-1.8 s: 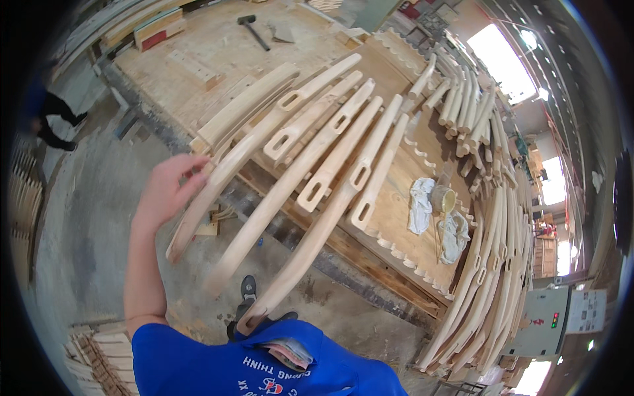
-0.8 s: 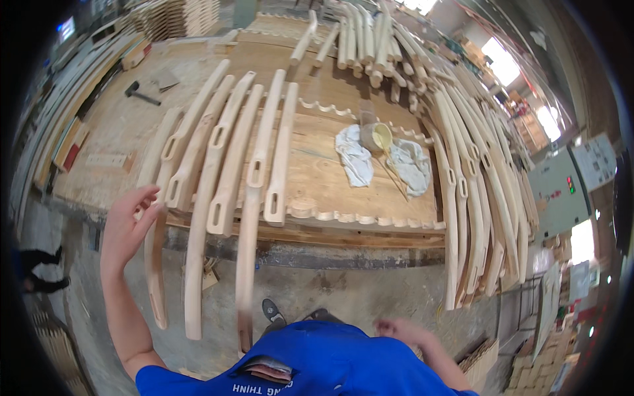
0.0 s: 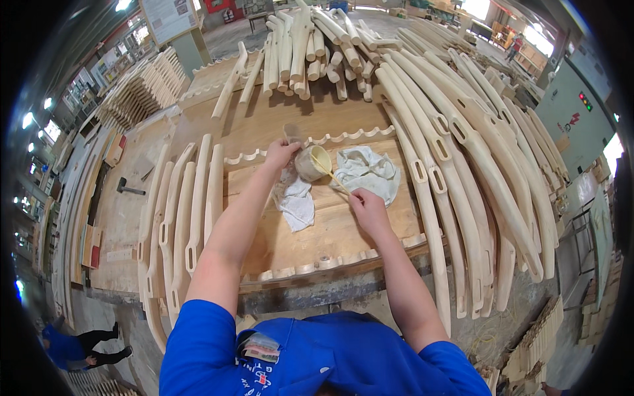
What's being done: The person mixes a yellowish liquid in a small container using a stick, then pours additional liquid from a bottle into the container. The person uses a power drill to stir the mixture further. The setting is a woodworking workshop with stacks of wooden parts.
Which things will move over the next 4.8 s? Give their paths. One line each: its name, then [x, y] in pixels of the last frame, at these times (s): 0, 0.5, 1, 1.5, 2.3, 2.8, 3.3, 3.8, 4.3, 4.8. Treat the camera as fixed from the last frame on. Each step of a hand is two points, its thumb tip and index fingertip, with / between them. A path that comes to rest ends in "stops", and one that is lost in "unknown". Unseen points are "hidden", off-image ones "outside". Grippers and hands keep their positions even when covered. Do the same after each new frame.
glue cup with flat wooden handle: [311, 161] [247, 151] [135, 327] [131, 370] [126, 362] [105, 359] [91, 362] [85, 352] [80, 328] [101, 290]
thin wooden glue stick: [339, 182] [345, 168] [160, 366] [162, 382] [167, 352] [128, 364] [112, 381] [110, 373] [108, 341] [135, 289]
left hand: [299, 143]/[297, 145] [231, 132]/[252, 128] [102, 300]/[119, 282] [95, 342]/[109, 323] [89, 328]/[105, 307] [77, 333]/[88, 316] [67, 341]/[73, 326] [64, 333]/[68, 314] [62, 308]/[67, 291] [87, 280]/[92, 265]
right hand: [352, 198]/[351, 199] [372, 193]/[351, 183] [174, 356]/[167, 350] [164, 373]/[158, 368] [166, 351]/[160, 348] [129, 358]/[128, 354] [114, 370]/[113, 365] [116, 362]/[115, 357] [116, 329]/[114, 324] [148, 272]/[149, 279]

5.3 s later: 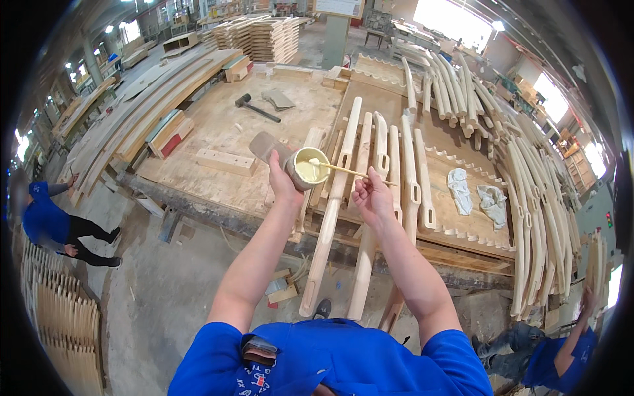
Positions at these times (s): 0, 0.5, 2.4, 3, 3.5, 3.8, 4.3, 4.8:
glue cup with flat wooden handle: [302, 165] [312, 219] [322, 241] [310, 227] [272, 210] [260, 214] [262, 218] [260, 213]
thin wooden glue stick: [353, 172] [377, 134] [355, 141] [373, 136] [366, 226] [364, 235] [363, 259] [365, 265]
left hand: [272, 152]/[289, 147] [294, 192]/[320, 199] [310, 212]/[330, 220] [291, 200]/[314, 205] [241, 167]/[271, 169] [232, 162]/[264, 166] [241, 161]/[269, 165] [241, 156]/[269, 158]
right hand: [372, 169]/[366, 176] [382, 124]/[382, 134] [352, 135]/[362, 138] [374, 138]/[376, 138] [357, 226]/[351, 224] [362, 240]/[353, 237] [358, 261]/[346, 258] [360, 262]/[353, 260]

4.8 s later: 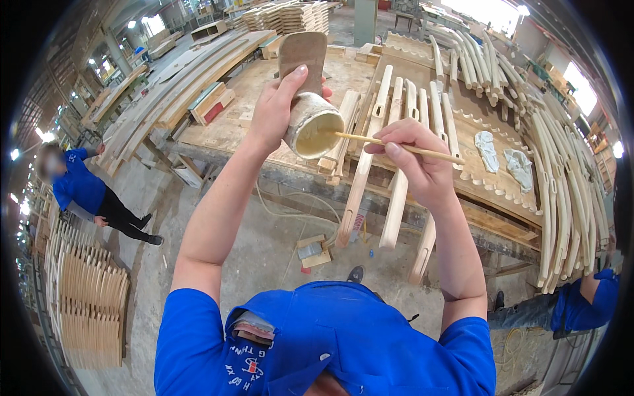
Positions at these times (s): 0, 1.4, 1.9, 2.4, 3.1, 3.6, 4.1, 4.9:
glue cup with flat wooden handle: [311, 120] [315, 109] [313, 108] [294, 101] [303, 108] [288, 121] [276, 124] [258, 117]
thin wooden glue stick: [398, 147] [425, 136] [414, 153] [402, 156] [412, 149] [384, 142] [364, 138] [367, 133]
left hand: [300, 70]/[320, 80] [298, 56]/[328, 64] [293, 57]/[322, 61] [254, 54]/[294, 49] [274, 62]/[308, 59] [280, 79]/[300, 77] [271, 91]/[287, 91] [224, 80]/[256, 74]
right hand: [394, 142]/[388, 143] [413, 130]/[406, 132] [404, 144]/[400, 143] [410, 158]/[400, 154] [400, 139]/[393, 140] [380, 139]/[376, 137] [361, 134]/[357, 134] [359, 130]/[352, 131]

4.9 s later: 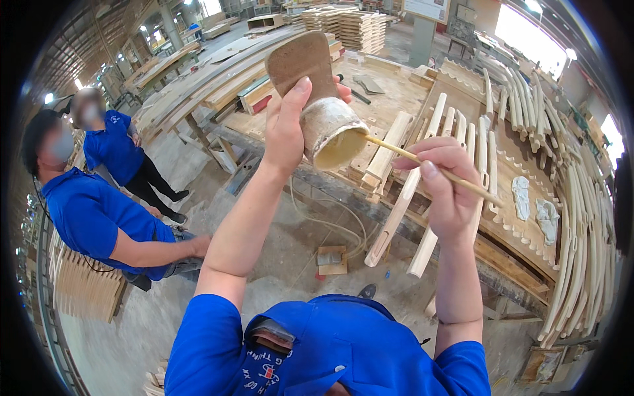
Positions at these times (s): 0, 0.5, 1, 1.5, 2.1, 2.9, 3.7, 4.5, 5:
glue cup with flat wooden handle: [328, 126] [336, 115] [347, 120] [337, 162] [430, 209] [396, 304] [374, 323] [379, 324] [373, 322]
thin wooden glue stick: [433, 169] [438, 176] [446, 177] [393, 232] [435, 296] [412, 364] [400, 373] stops
left hand: [301, 81]/[332, 81] [298, 75]/[335, 67] [307, 80]/[339, 72] [321, 125]/[343, 117] [435, 175]/[457, 169] [380, 297]/[390, 279] [356, 310]/[374, 291] [359, 313]/[378, 292] [354, 311]/[371, 289]
right hand: [427, 165]/[420, 164] [446, 180]/[439, 170] [431, 175]/[426, 166] [383, 232]/[381, 223] [433, 298]/[435, 288] [396, 374]/[400, 362] [392, 380]/[396, 370] stops

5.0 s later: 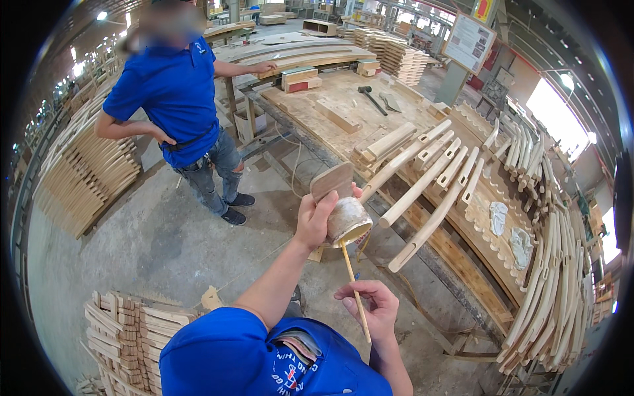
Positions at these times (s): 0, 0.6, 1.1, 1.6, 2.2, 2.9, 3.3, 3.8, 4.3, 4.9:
glue cup with flat wooden handle: [346, 217] [346, 218] [346, 221] [346, 224] [361, 227] [400, 217] [436, 253] [445, 279] [438, 264] [432, 265]
thin wooden glue stick: [356, 291] [354, 293] [379, 256] [382, 232] [430, 226] [467, 188] [492, 269] [492, 297] [492, 275] [482, 284]
flat wooden rail with tenons: [389, 141] [389, 141] [389, 141] [389, 141] [389, 141] [389, 141] [391, 147] [361, 130] [318, 114] [374, 146]
left hand: [334, 193]/[351, 187] [334, 193]/[351, 188] [339, 190]/[352, 191] [334, 184]/[350, 195] [357, 183]/[368, 196] [422, 164]/[421, 185] [395, 153]/[393, 139] [366, 124]/[371, 137] [326, 114]/[318, 121] [388, 138]/[384, 147]
right hand: [344, 301]/[351, 287] [344, 301]/[350, 288] [400, 268]/[402, 265] [408, 240]/[408, 239] [436, 228]/[439, 231] [453, 193]/[451, 197] [478, 264]/[476, 265] [477, 296]/[471, 289] [477, 275]/[471, 273] [471, 282]/[464, 277]

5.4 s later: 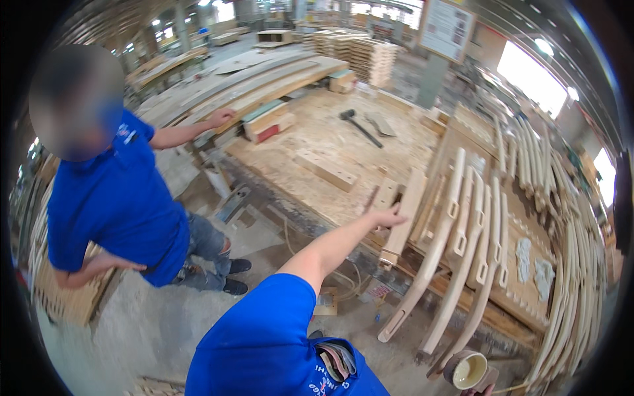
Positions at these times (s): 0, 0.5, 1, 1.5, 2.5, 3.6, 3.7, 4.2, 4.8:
glue cup with flat wooden handle: [468, 370] [483, 341] outside [498, 394] [411, 353] [372, 362] [374, 363] [374, 353] [410, 390]
thin wooden glue stick: [505, 390] [518, 357] hidden hidden hidden hidden hidden hidden outside
left hand: [411, 220]/[404, 204] [282, 300]/[272, 278] [414, 384]/[427, 356] outside/[345, 372] [185, 362]/[173, 335] [172, 359]/[162, 333] [173, 359]/[162, 333] [170, 358]/[159, 333] [202, 356]/[194, 329]
right hand: [495, 387]/[488, 382] [510, 357]/[501, 355] outside outside [452, 373]/[438, 375] [420, 379]/[408, 384] [419, 381]/[409, 383] [422, 370]/[408, 377] outside

